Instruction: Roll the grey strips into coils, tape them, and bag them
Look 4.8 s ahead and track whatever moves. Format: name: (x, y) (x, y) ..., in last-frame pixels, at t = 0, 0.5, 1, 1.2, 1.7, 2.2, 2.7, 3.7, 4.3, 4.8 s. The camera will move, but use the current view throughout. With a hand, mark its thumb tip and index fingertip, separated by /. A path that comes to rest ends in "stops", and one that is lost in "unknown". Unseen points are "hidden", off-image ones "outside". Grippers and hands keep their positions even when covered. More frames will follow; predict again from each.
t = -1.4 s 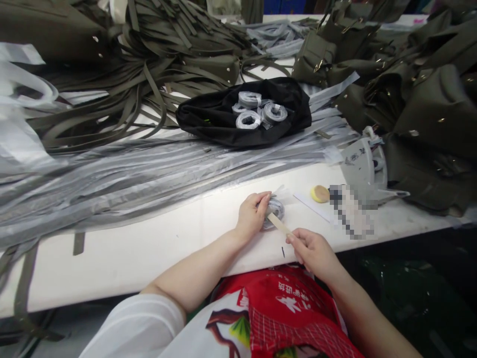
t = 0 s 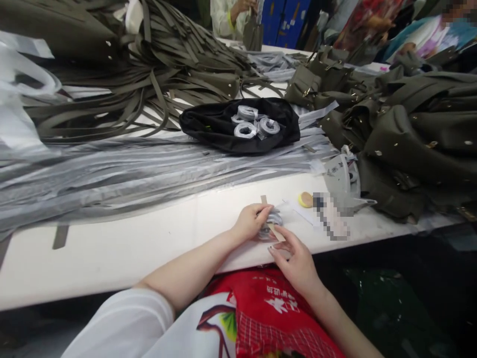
grey strip coil: (270, 225) (280, 255) (282, 256) (279, 255) (275, 262) (273, 244) (299, 242) (316, 233) (316, 221) (303, 224)
white and brown paper band: (274, 231) (284, 235) (288, 247) (286, 247) (287, 254) (282, 240) (298, 241) (304, 238) (308, 225) (308, 226)
piece of clear tape: hidden hidden hidden hidden hidden hidden hidden (361, 195) (363, 216) (314, 232)
left hand: (271, 209)/(275, 210) (290, 250)/(290, 247) (289, 259)/(293, 227) (291, 260)/(291, 237) (291, 271)/(283, 267) (284, 231)/(288, 234) (305, 237)/(304, 234) (309, 236)/(313, 237) (313, 224)/(314, 221) (307, 225)/(307, 217)
right hand: (274, 249)/(274, 229) (287, 242)/(290, 247) (286, 249)/(289, 249) (288, 245)/(290, 251) (286, 253)/(291, 256) (288, 251)/(279, 231) (315, 249)/(310, 230) (371, 189)/(362, 195) (366, 211)/(368, 219) (317, 232)/(314, 241)

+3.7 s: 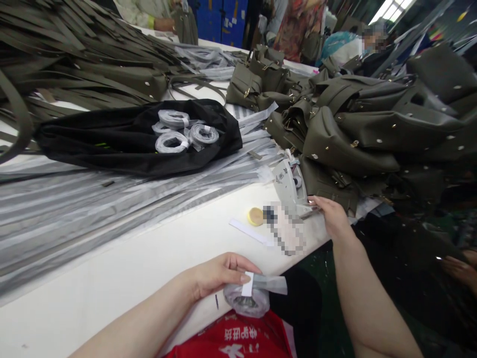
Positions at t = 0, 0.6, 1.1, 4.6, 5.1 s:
grey strip coil: (248, 296) (251, 269) (245, 262) (127, 118) (127, 118)
white and brown paper band: (247, 284) (250, 267) (252, 263) hidden hidden
grey strip in clear sleeve: hidden hidden hidden (205, 207) (256, 303)
piece of clear tape: (307, 203) (312, 224) (259, 273) hidden hidden
left hand: (251, 285)/(261, 275) (252, 269)/(259, 255) (251, 263)/(254, 248) (196, 257)/(193, 262) (241, 234)/(259, 235)
right hand: (314, 196)/(309, 202) (313, 220)/(317, 226) (260, 275)/(261, 283) unknown

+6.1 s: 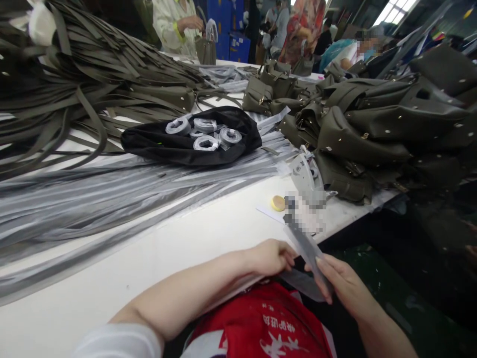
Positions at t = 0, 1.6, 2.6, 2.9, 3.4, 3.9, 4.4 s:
grey strip in clear sleeve: (310, 259) (325, 269) (292, 251) (296, 248) (280, 245) (303, 270) (315, 256)
left hand: (293, 258)/(297, 261) (292, 262)/(288, 260) (300, 233)/(294, 261) (293, 232)/(289, 256) (286, 219)/(290, 217) (305, 239)/(312, 279) (313, 266)/(294, 275)
right hand: (313, 258)/(304, 271) (378, 290)/(374, 323) (303, 219)/(295, 212) (306, 251)/(297, 238) (291, 325)/(281, 335) (296, 275)/(287, 264) (333, 270)/(329, 261)

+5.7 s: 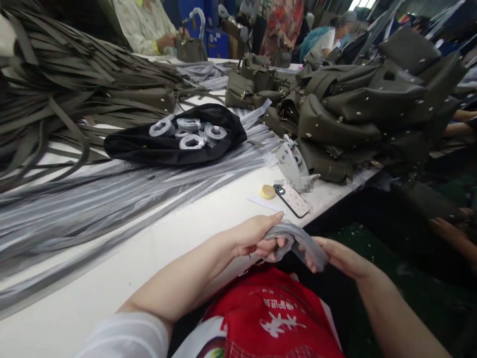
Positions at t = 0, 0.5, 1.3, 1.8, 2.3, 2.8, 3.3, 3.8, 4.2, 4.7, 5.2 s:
grey strip in clear sleeve: (291, 240) (256, 199) (288, 237) (283, 231) (286, 265) (295, 265) (285, 302) (269, 255) (251, 232) stops
white and brown paper band: hidden hidden hidden hidden hidden hidden hidden hidden (260, 202) (260, 202) (271, 192)
left hand: (284, 211)/(282, 245) (244, 176)/(256, 189) (298, 240)/(278, 250) (278, 204)/(292, 224) (295, 252)/(303, 241) (300, 244)/(301, 249) (289, 277)/(287, 287) (271, 233)/(274, 239) (253, 216)/(257, 219) stops
right hand: (321, 243)/(302, 251) (299, 243)/(293, 250) (301, 248)/(296, 246) (293, 239)/(278, 247) (287, 266)/(281, 260) (296, 267)/(289, 261) (293, 304)/(290, 300) (276, 247)/(269, 248) (272, 207)/(271, 204) (272, 207)/(271, 206) (280, 202)/(277, 201)

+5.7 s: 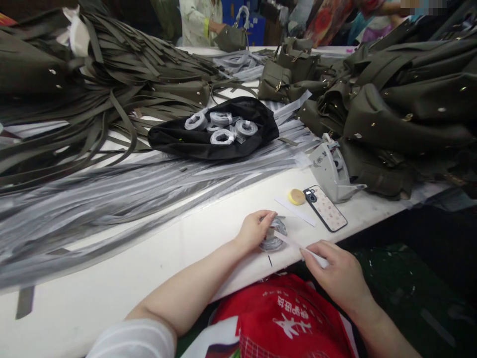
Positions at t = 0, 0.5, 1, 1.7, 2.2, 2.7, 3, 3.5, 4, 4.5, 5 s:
grey strip in clear sleeve: (274, 234) (280, 251) (295, 283) (310, 275) (312, 276) (280, 233) (274, 218) (292, 246) (309, 270) (306, 306) (312, 313)
white and brown paper band: (297, 248) (305, 254) (314, 261) (294, 241) (296, 248) (281, 219) (258, 202) (277, 220) (305, 241) (316, 280) (318, 288)
brown paper strip: hidden hidden hidden hidden hidden hidden (302, 256) (315, 192) (311, 178) stops
left hand: (275, 215)/(277, 218) (288, 231)/(291, 231) (311, 271)/(304, 274) (311, 283)/(310, 264) (317, 300)/(309, 274) (288, 233)/(284, 223) (280, 225)/(277, 213) (297, 253)/(296, 237) (312, 279)/(313, 262) (317, 287)/(309, 304) (318, 290)/(310, 299)
right hand: (305, 250)/(307, 259) (287, 247)/(286, 252) (304, 258)/(304, 248) (323, 272)/(317, 279) (320, 265)/(317, 277) (290, 263)/(283, 245) (335, 291)/(324, 280) (327, 223)/(321, 219) (301, 244)/(303, 258) (311, 275)/(307, 286) (315, 280)/(315, 295)

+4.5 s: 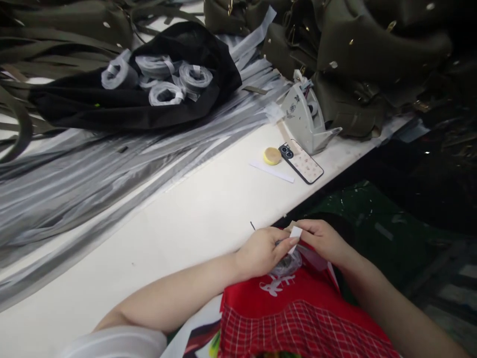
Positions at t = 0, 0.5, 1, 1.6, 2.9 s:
grey strip in clear sleeve: (288, 259) (302, 267) (319, 283) (294, 265) (310, 209)
white and brown paper band: (295, 234) (298, 240) (305, 246) (295, 243) (296, 207)
left hand: (297, 241)/(291, 256) (298, 242)/(292, 251) (307, 254)/(297, 245) (302, 258)/(297, 244) (304, 197)/(292, 196)
right hand: (290, 231)/(288, 240) (295, 233)/(296, 246) (304, 248)/(303, 256) (307, 253)/(290, 240) (333, 138)/(333, 146)

